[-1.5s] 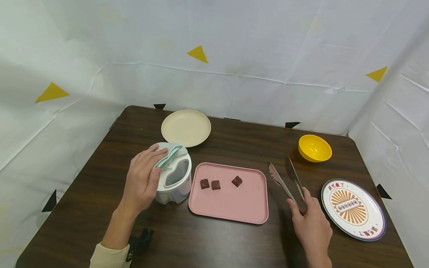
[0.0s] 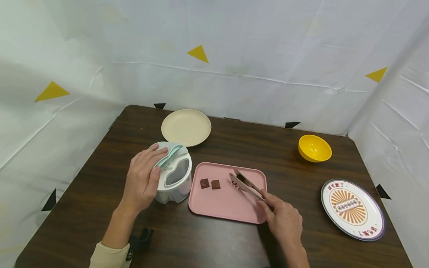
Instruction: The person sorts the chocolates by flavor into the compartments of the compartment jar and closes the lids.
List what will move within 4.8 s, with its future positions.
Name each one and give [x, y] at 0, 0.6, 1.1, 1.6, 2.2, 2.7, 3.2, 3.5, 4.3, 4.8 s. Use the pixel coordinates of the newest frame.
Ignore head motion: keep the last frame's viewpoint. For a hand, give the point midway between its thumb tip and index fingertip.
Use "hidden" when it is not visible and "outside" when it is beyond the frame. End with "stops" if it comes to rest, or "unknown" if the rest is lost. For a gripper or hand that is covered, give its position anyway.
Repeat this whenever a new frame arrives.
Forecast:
metal tongs: [260, 196] [253, 188] [215, 182] [207, 182] [212, 181] [242, 187] [239, 193] [239, 193] [239, 183] [212, 182]
square brown chocolate: [237, 179] [228, 166] [188, 166] [180, 167] hidden hidden hidden hidden hidden hidden
square brown chocolate: [216, 185] [216, 185] [216, 185] [216, 185] [216, 185] [216, 185] [216, 185] [216, 184] [212, 164] [183, 168]
right hand: [260, 193] [254, 187] [223, 184] [215, 183] [221, 182] [243, 186] [242, 192] [242, 193] [244, 183] [220, 184]

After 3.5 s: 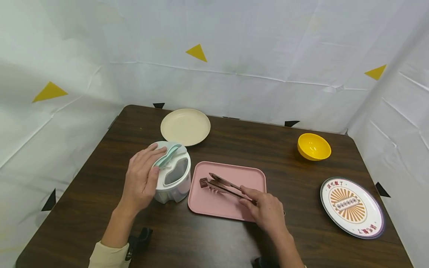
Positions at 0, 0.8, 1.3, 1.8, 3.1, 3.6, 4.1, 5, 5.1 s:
metal tongs: [238, 192] [238, 182] [211, 181] [208, 180] [230, 190] [228, 192] [229, 191] [225, 178] [221, 179]
square brown chocolate: [214, 183] [211, 163] [181, 167] [179, 168] hidden hidden hidden hidden hidden
square brown chocolate: [204, 182] [204, 182] [204, 182] [204, 182] [204, 182] [204, 182] [204, 181] [194, 161] [189, 162]
right hand: [241, 192] [243, 181] [218, 183] [216, 183] [231, 187] [230, 190] [230, 189] [229, 179] [225, 179]

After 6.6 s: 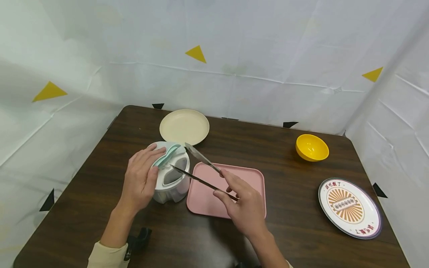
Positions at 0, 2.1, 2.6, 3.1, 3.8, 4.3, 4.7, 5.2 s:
metal tongs: [213, 179] [288, 206] stops
right hand: [220, 179] [290, 196] [290, 197] [290, 188] [208, 169] [189, 158] stops

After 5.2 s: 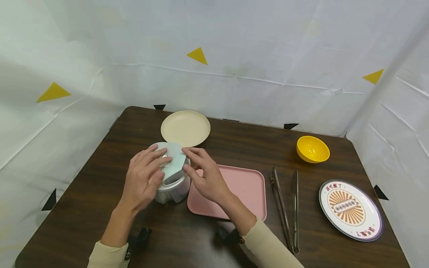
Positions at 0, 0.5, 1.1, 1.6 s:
mint green hinged jar lid: [173, 162] [174, 170] [175, 171] hidden

